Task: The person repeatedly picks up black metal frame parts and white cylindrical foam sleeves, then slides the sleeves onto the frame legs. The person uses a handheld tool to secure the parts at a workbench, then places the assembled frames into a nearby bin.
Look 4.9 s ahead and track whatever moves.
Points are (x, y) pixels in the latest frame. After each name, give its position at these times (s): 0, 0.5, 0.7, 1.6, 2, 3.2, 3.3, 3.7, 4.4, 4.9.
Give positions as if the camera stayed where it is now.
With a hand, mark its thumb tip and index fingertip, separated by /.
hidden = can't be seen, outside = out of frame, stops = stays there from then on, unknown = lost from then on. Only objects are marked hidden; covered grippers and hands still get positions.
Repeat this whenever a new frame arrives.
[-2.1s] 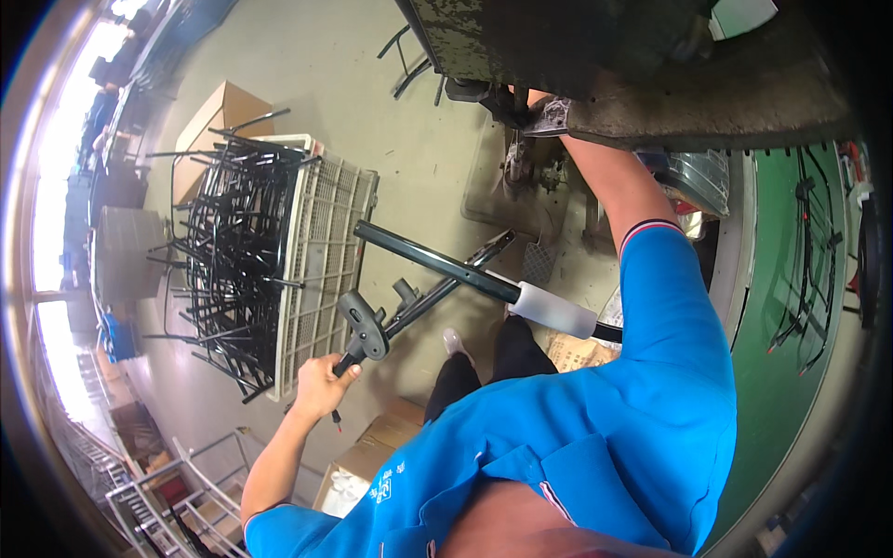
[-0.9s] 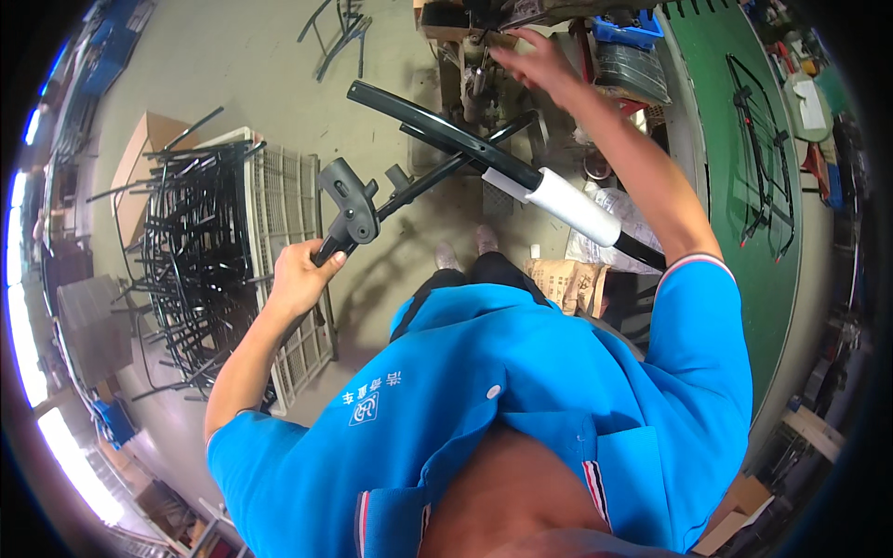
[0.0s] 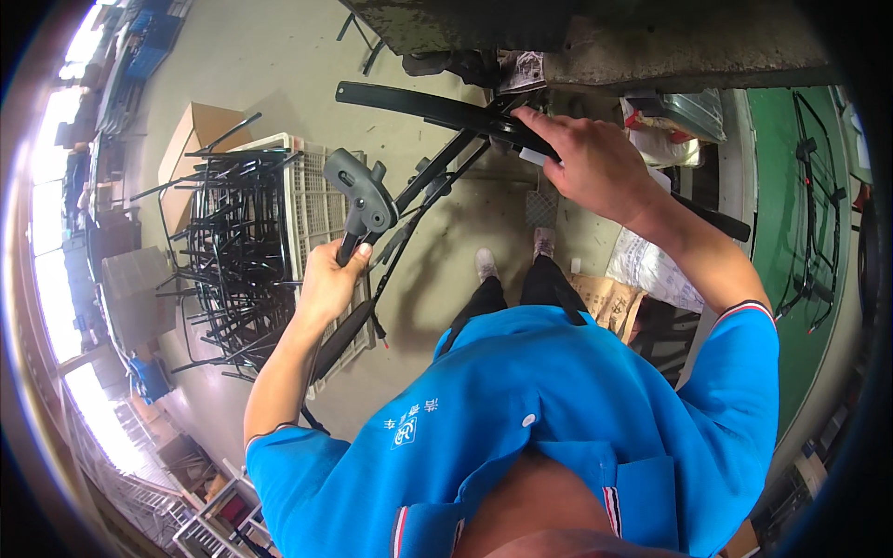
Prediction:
black stroller frame with foam-sleeved legs: (446, 156) (440, 157) (465, 140) (462, 140) (455, 146) (435, 159) (437, 159) (440, 154) (442, 142) (450, 131)
left hand: (369, 247)/(356, 270) (372, 236)/(358, 264) (369, 236)/(356, 259) (371, 239)/(356, 259) (371, 230)/(354, 249) (367, 217)/(347, 237) (370, 219)/(351, 237) (373, 214)/(355, 232) (373, 200)/(357, 221) (373, 200)/(358, 219)
right hand: (552, 157)/(524, 110) (553, 139)/(523, 101) (539, 153)/(515, 115) (687, 24)/(692, 24) (529, 99)/(528, 64) (521, 122)/(509, 85) (522, 120)/(507, 84) (521, 121)/(507, 78) (521, 109)/(516, 65) (548, 128)/(558, 101)

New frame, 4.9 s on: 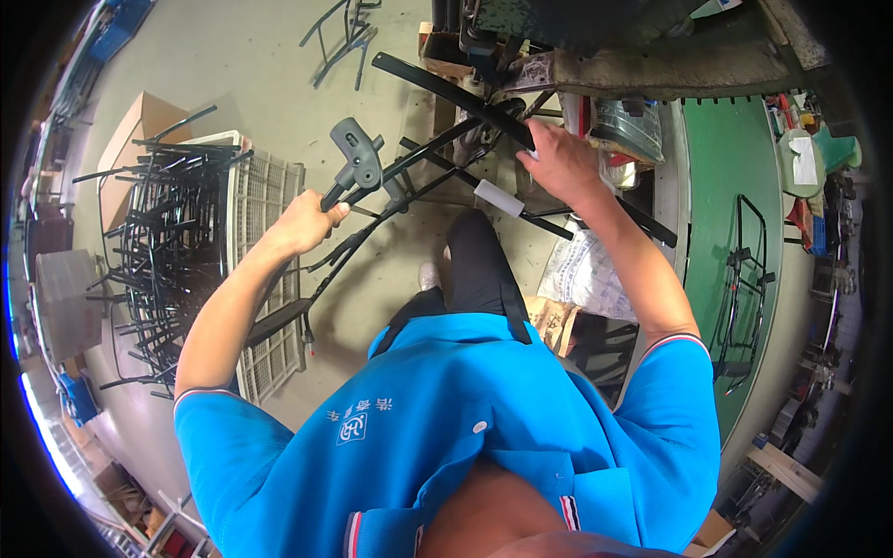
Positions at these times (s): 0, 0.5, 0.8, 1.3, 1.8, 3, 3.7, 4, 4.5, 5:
black stroller frame with foam-sleeved legs: (435, 146) (428, 142) (417, 120) (462, 198) (727, 426) hidden hidden hidden hidden (669, 519)
left hand: (346, 209)/(327, 228) (342, 195)/(322, 215) (337, 181)/(317, 205) (316, 297)/(302, 261) (706, 499)/(726, 497) (439, 35)/(432, 35) (428, 47)/(423, 49) (431, 44)/(427, 41) (423, 124)/(424, 111) (422, 103)/(424, 100)
right hand: (524, 153)/(536, 131) (520, 137)/(531, 126) (536, 110)/(543, 99) (634, 279)/(639, 248) outside (652, 87)/(648, 80) (625, 69)/(623, 65) (630, 57)/(631, 52) (611, 68)/(609, 62) (678, 69)/(678, 68)

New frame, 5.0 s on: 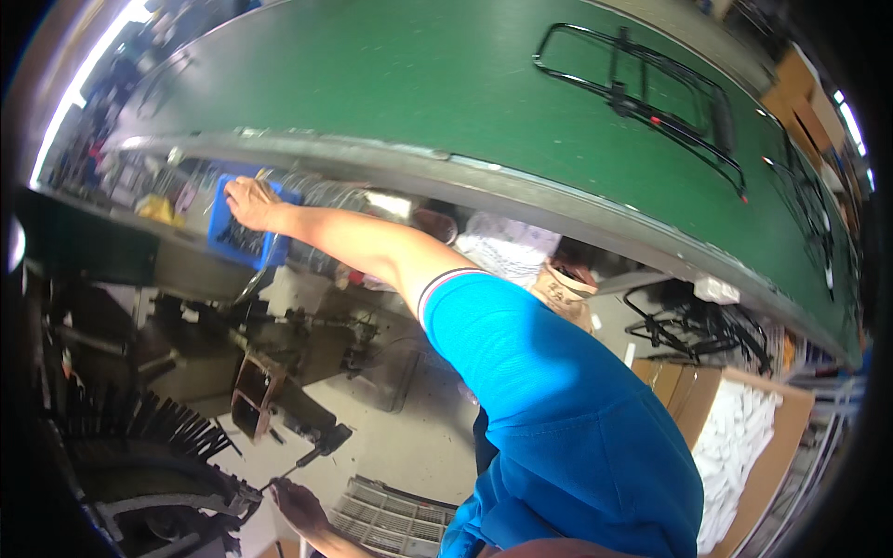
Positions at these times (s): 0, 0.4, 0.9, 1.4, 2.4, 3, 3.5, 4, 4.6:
black stroller frame with hinges and red buttons: (645, 100) (645, 100) (632, 128) (425, 412) (387, 350) (394, 342) (383, 345) (385, 336) (377, 370)
left hand: (278, 484)/(276, 482) (256, 477)/(268, 482) (464, 312)/(443, 290) outside/(314, 557) (244, 461)/(266, 458) (250, 459)/(273, 456) (243, 461)/(264, 456) (243, 460)/(263, 454) (271, 450)/(268, 438)
right hand: (232, 197)/(233, 194) (627, 107)/(626, 112) (692, 131)/(696, 137) (518, 418)/(567, 404) (384, 325)/(412, 333) (393, 318)/(418, 325) (379, 327)/(411, 330) (385, 313)/(409, 316) (281, 409)/(282, 406)

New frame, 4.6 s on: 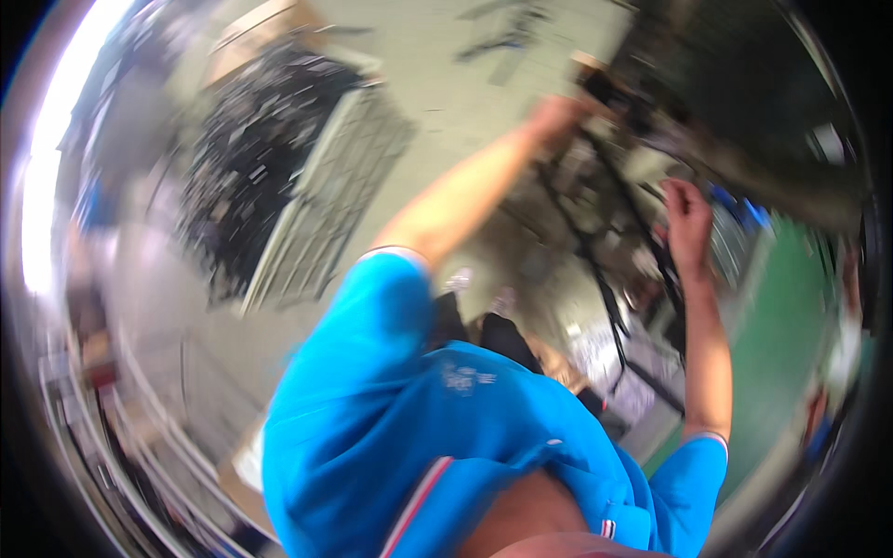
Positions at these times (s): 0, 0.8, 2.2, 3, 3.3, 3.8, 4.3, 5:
black stroller frame with hinges and red buttons: (614, 244) (620, 232) (675, 269) stops
black tubular leg frame: hidden (224, 184) (239, 72) (293, 398) (345, 434) (419, 378) (414, 501) (402, 420)
white foam sleeve: hidden hidden hidden hidden hidden hidden (359, 547) outside
left hand: (585, 109)/(595, 110) (213, 212)/(206, 213) (226, 194)/(221, 197) (276, 381)/(283, 431) (349, 430)/(351, 441) (409, 369)/(410, 371) (394, 451)/(402, 446) (375, 364)/(383, 346)
right hand: (672, 187)/(667, 183) (661, 161)/(673, 158) (236, 45)/(238, 29) (316, 381)/(310, 374) (418, 498)/(424, 499) (370, 459)/(377, 461) (351, 549)/(362, 550) outside

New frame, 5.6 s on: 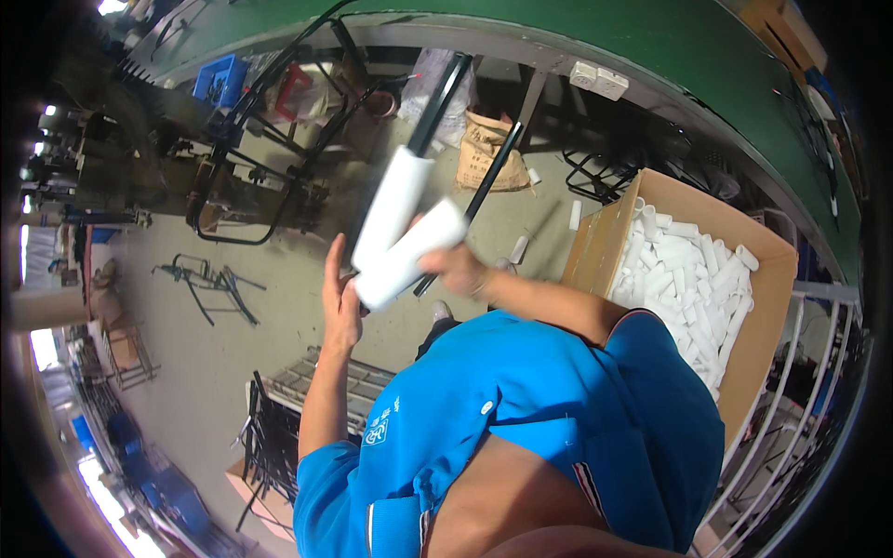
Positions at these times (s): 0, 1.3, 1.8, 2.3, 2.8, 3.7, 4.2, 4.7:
black tubular leg frame: (419, 216) (269, 267) (254, 272) (240, 254) (234, 252) (228, 226) (235, 234) (227, 229)
white foam sleeve: (392, 206) (261, 267) (250, 275) (219, 265) (205, 256) (213, 235) (216, 248) (212, 238)
white foam sleeve: (412, 254) (286, 263) (262, 262) (265, 239) (258, 240) (242, 213) (255, 214) (244, 222)
left hand: (361, 281)/(339, 240) (247, 313)/(249, 298) (271, 286)/(238, 276) (229, 296)/(220, 310) (212, 290)/(200, 298) (220, 243)/(205, 246) (221, 265)/(212, 261) (217, 260)/(210, 257)
right hand: (430, 250)/(421, 221) (274, 153)/(256, 149) (255, 191)/(242, 187) (233, 155)/(224, 153) (237, 153)/(235, 152) (274, 94)/(276, 88) (278, 108)/(284, 93) (280, 103)/(283, 93)

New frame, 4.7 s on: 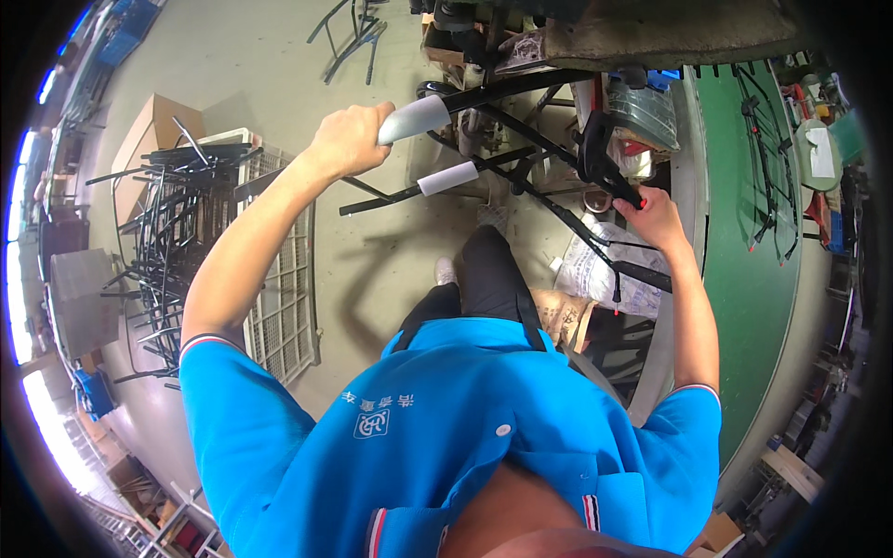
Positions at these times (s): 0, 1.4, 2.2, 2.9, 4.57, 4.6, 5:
black stroller frame with hinges and red buttons: (565, 167) (552, 173) (420, 244) (261, 331) (368, 232) (367, 231) (368, 164)
black tubular leg frame: (433, 146) (420, 136) (315, 262) (248, 289) (435, 220) (437, 218) (449, 138)
white foam sleeve: (413, 119) (412, 100) (341, 244) (213, 303) (496, 266) (499, 266) (501, 175)
white foam sleeve: (448, 179) (423, 180) (283, 275) (299, 256) hidden hidden hidden
left hand: (381, 142)/(384, 122) (378, 135)/(379, 113) (231, 291)/(259, 265) (232, 376)/(250, 364) (308, 295)/(297, 307) (307, 291)/(296, 303) (319, 201)/(303, 220)
right hand: (617, 205)/(628, 198) (606, 211)/(618, 213) (469, 269)/(472, 262) (314, 342)/(291, 266) (492, 98)/(497, 90) (495, 104)/(502, 91) (508, 208)/(507, 166)

